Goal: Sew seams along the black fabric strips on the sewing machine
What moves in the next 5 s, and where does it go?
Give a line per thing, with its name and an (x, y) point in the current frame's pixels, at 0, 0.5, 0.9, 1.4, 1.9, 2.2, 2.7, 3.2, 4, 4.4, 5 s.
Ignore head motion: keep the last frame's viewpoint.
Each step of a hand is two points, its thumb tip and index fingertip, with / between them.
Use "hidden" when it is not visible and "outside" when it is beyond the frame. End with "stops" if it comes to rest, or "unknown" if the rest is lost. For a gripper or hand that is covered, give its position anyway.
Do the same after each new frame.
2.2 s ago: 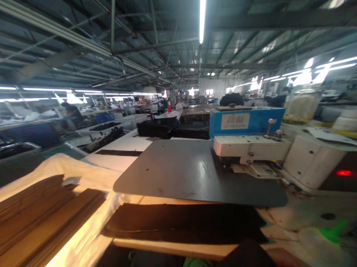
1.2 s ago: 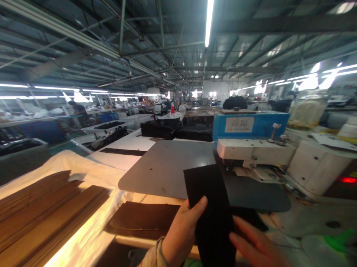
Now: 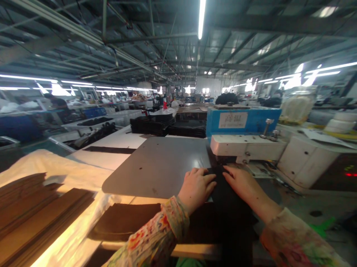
black fabric strip: (232, 215) (237, 213) (238, 213) (233, 209) (231, 204) (230, 201) (227, 196) (223, 190) (221, 183) (217, 175) (208, 161)

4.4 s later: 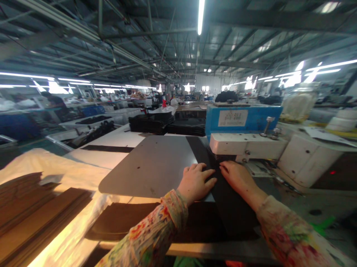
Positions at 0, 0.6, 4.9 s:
black fabric strip: (216, 174) (207, 160) hidden

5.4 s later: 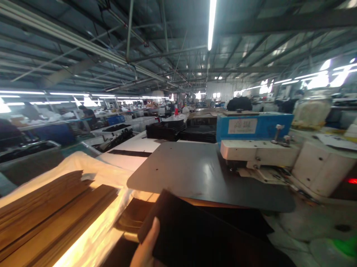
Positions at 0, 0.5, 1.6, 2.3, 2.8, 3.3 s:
black fabric strip: hidden (222, 209) (244, 215) (246, 216) stops

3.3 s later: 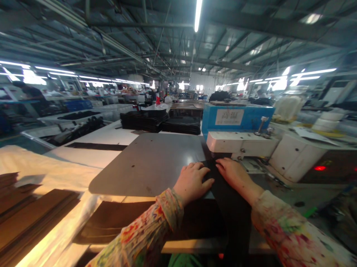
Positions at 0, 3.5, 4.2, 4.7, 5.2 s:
black fabric strip: (233, 208) (229, 208) (234, 204) (233, 204) (229, 201)
left hand: (215, 181)/(211, 172) (219, 187)/(213, 180) (217, 187)/(213, 175) (213, 179)/(212, 172) (213, 178)/(212, 170)

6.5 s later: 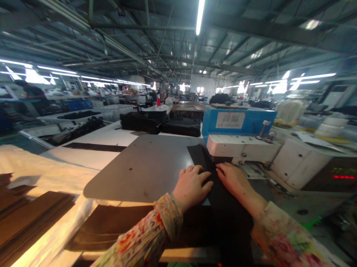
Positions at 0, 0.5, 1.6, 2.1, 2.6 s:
black fabric strip: (225, 199) (222, 195) (218, 185) (214, 178) (208, 165)

